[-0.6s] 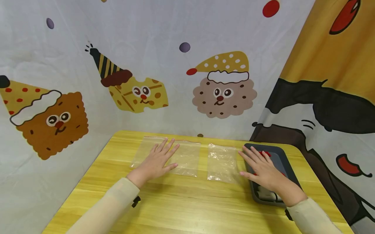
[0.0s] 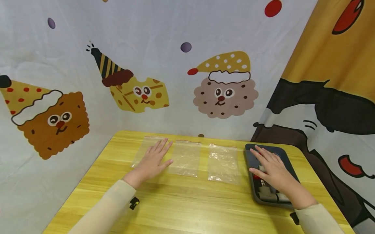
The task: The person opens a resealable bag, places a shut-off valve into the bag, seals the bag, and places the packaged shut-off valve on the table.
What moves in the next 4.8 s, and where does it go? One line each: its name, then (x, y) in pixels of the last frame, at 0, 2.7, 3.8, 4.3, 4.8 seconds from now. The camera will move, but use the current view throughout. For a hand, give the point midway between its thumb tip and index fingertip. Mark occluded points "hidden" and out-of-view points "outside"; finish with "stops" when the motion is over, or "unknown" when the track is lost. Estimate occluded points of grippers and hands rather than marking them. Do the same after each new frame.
clear resealable plastic bag: (149, 153) (149, 153) (152, 148) (163, 151) (171, 158)
left hand: (173, 151) (140, 157) (144, 141) (158, 140) (166, 145)

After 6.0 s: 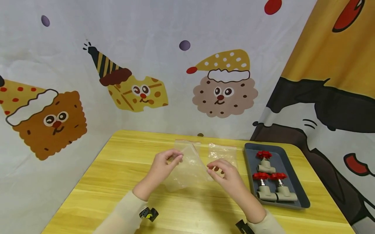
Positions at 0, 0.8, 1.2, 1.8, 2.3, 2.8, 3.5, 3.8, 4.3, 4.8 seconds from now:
clear resealable plastic bag: (185, 169) (187, 174) (188, 175) (188, 179) stops
left hand: (184, 157) (185, 159) (190, 165) (196, 173) (196, 172) (196, 174) (192, 180) (190, 180) (191, 180) (190, 158)
right hand: (208, 170) (207, 173) (204, 176) (202, 179) (199, 176) (199, 178) (200, 179) (202, 177) (209, 172) (206, 174)

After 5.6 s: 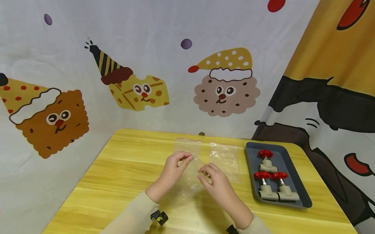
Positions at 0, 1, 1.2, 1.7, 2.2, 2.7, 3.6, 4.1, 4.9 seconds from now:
right hand: (198, 175) (198, 178) (207, 172) (249, 162) (270, 172) (265, 183) (262, 184) (263, 186) (265, 181)

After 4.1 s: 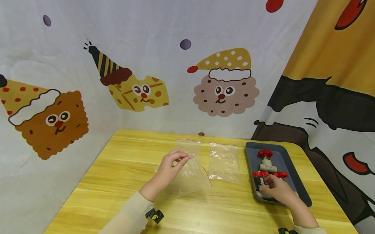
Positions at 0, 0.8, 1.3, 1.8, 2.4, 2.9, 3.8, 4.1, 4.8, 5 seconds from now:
beige shut-off valve with red handwheel: (263, 185) (263, 181) (268, 169) (257, 165) (231, 165) (216, 165) (212, 165) (210, 168) (206, 172) (206, 174)
right hand: (262, 185) (264, 180) (271, 169) (261, 166) (236, 169) (220, 171) (215, 172) (213, 176) (209, 176) (209, 177)

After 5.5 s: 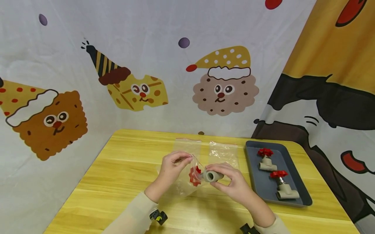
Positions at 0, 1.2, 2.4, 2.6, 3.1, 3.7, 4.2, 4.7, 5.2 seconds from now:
beige shut-off valve with red handwheel: (205, 175) (198, 173) (193, 175) (195, 174) (191, 173) (188, 177) (189, 178) stops
right hand: (210, 177) (202, 171) (197, 175) (200, 175) (207, 179) (215, 173) (217, 172) (210, 168) (196, 162)

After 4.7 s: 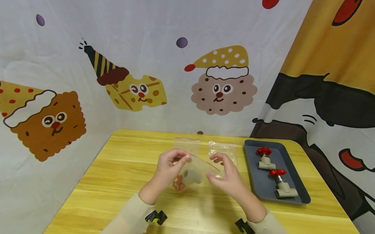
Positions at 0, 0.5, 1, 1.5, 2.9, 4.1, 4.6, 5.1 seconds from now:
left hand: (191, 158) (193, 160) (194, 160) (193, 160) (190, 159) (185, 156) (181, 155) (181, 155)
right hand: (209, 167) (195, 162) (195, 162) (195, 162) (203, 169) (211, 175) (217, 177) (218, 178)

